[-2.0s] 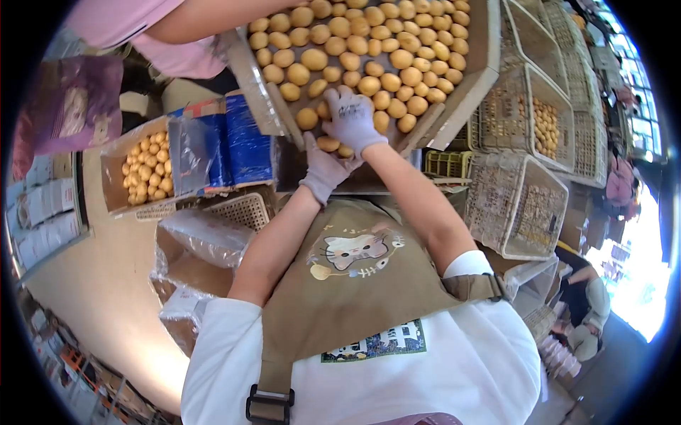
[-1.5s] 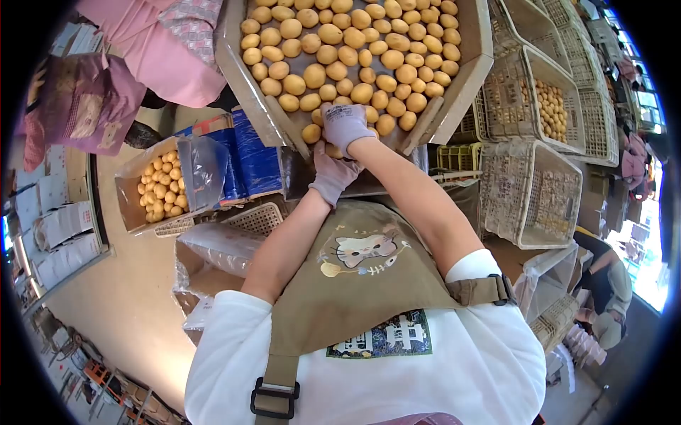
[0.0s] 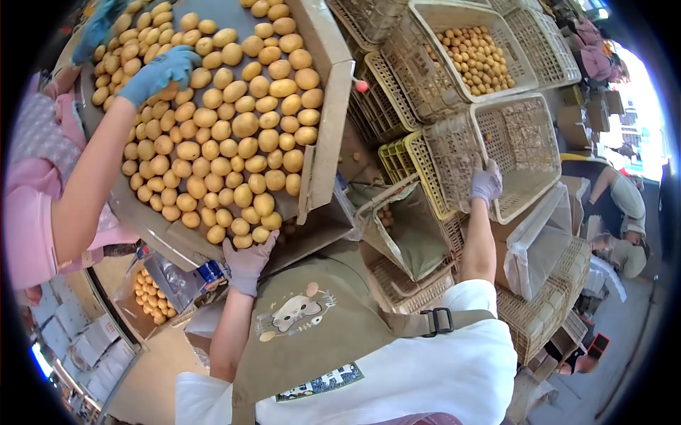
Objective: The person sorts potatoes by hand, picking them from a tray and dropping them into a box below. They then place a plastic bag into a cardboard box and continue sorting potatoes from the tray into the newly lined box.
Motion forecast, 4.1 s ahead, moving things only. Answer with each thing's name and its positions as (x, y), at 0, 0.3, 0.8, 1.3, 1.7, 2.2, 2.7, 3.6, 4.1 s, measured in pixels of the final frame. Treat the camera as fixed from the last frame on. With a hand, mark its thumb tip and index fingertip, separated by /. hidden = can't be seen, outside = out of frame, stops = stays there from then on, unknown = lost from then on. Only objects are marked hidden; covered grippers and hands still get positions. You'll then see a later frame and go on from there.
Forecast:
left hand: (226, 231)/(250, 215) (222, 233)/(241, 213) (228, 236)/(245, 224) (215, 240)/(248, 212) (211, 242)/(245, 212) (212, 242)/(246, 212) (211, 241)/(246, 210) (208, 240)/(241, 211) (209, 241)/(236, 211)
right hand: (476, 157)/(486, 165) (467, 159)/(485, 151) (270, 213)/(266, 198) (238, 204)/(238, 180) (342, 118)/(355, 98) (275, 140)/(278, 123) (228, 197)/(214, 187) (239, 208)/(241, 201) (200, 218)/(185, 195)

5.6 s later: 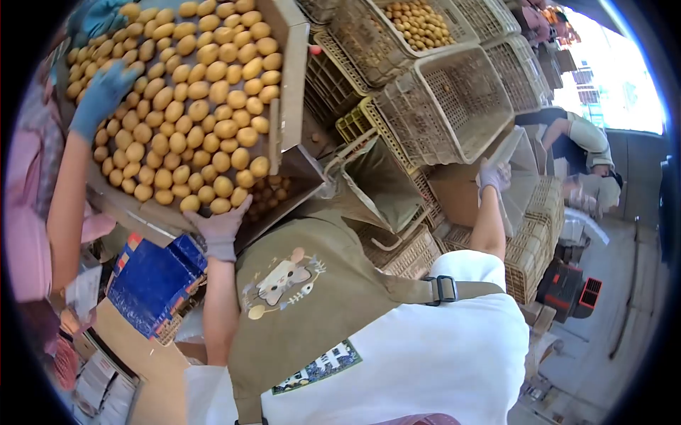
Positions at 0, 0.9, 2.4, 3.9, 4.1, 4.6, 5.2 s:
clear plastic liner bag: (513, 178) (498, 180) (460, 206) stops
large yellow potato: hidden hidden (177, 150) (273, 136) (473, 136) hidden hidden
left hand: (181, 208)/(217, 183) (187, 203)/(218, 181) (195, 210)/(221, 185) (190, 212)/(210, 181) (192, 204)/(216, 176) (194, 202)/(214, 175) (198, 206)/(218, 180)
right hand: (486, 158)/(503, 162) (471, 165)/(472, 167) (192, 186)/(183, 171) (274, 141)/(268, 119) (481, 135)/(474, 127) (264, 166)/(253, 150) (185, 159)/(181, 142)

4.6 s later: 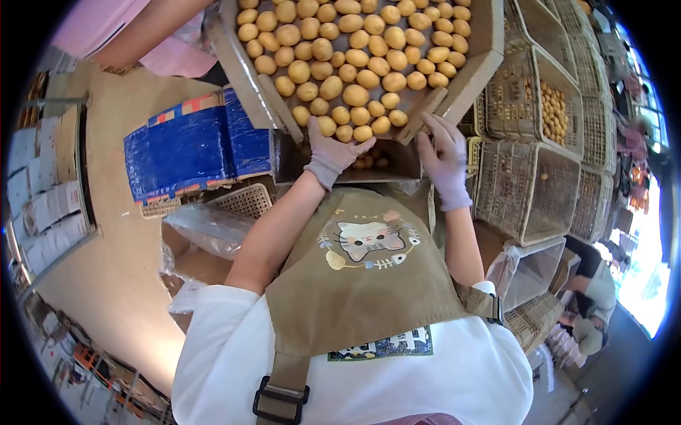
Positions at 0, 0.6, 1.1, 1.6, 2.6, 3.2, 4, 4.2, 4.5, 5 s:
round yellow potato: hidden hidden hidden hidden hidden (352, 115) (348, 135) (348, 137) (344, 150) hidden
left hand: (315, 112)/(347, 104) (313, 119)/(344, 111) (317, 116)/(349, 107) (319, 120)/(347, 111) (310, 118)/(344, 110) (322, 118)/(333, 114) (302, 117)/(334, 114) (311, 117)/(336, 117) (330, 127)/(339, 122) (310, 119)/(333, 118)
right hand: (422, 136)/(426, 117) (334, 70)/(339, 53) (456, 133)/(468, 109) (343, 104)/(349, 89) (546, 256)/(545, 248) (383, 102)/(392, 82) (368, 125)/(366, 93) (370, 118)/(370, 92) (369, 111)/(371, 91) (368, 107)/(370, 96)

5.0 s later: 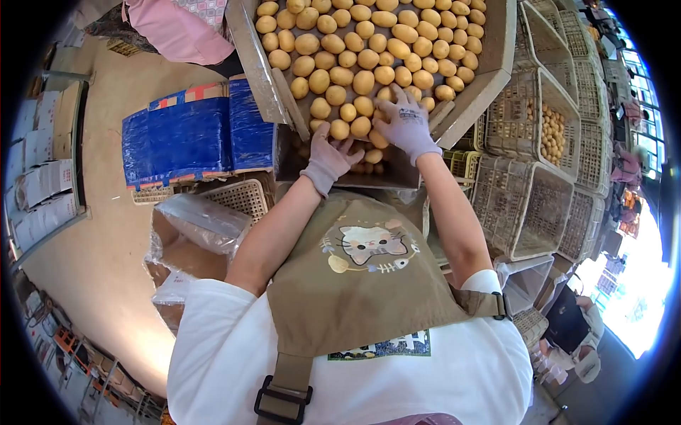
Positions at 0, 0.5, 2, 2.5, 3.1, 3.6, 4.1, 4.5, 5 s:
yellow potato: hidden hidden (401, 60) (473, 134) hidden hidden hidden hidden hidden
oval yellow potato: hidden hidden hidden hidden hidden hidden (390, 92) (456, 175) hidden
right hand: (377, 112)/(380, 102) (384, 87)/(381, 66) (383, 75)/(393, 66) (479, 137)/(474, 118) (445, 133)/(457, 114) (362, 79)/(367, 62) (404, 97)/(395, 78) (464, 179)/(463, 164) (397, 135)/(403, 114)

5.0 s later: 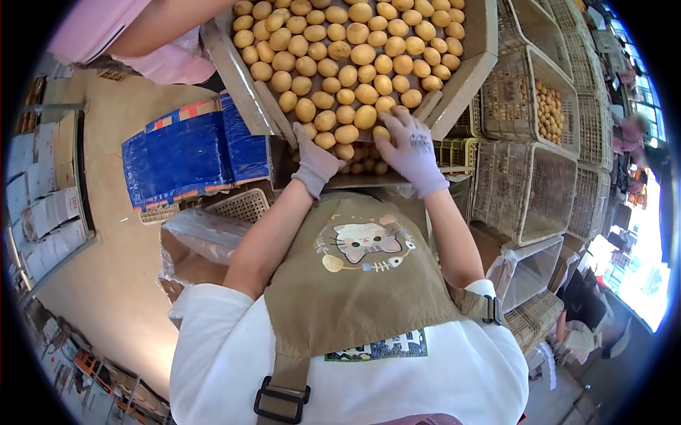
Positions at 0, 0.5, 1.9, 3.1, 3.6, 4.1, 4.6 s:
right hand: (384, 132)/(388, 110) (365, 118)/(364, 104) (417, 67)/(423, 49) (374, 126)/(378, 105) (361, 128)/(361, 109) (356, 137)/(351, 104) (332, 97)/(323, 82)

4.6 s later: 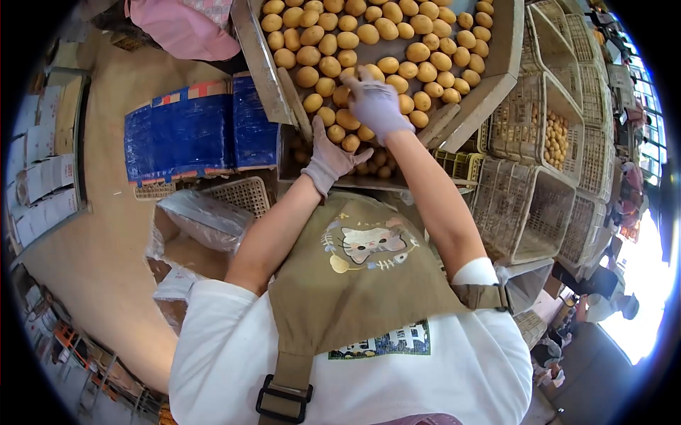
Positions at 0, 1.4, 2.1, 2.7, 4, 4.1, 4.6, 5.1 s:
left hand: (316, 116)/(348, 117) (315, 115)/(343, 119) (315, 115)/(351, 112) (336, 119)/(354, 118) (330, 125)/(349, 128) (332, 125)/(348, 127) (336, 122)/(350, 122) (314, 117)/(350, 118)
right hand: (354, 95)/(347, 79) (398, 79)/(397, 63) (402, 141)/(404, 127) (398, 105)/(403, 88) (377, 140)/(374, 113) (391, 115)/(393, 96) (376, 132)/(383, 94) (375, 137)/(377, 100)

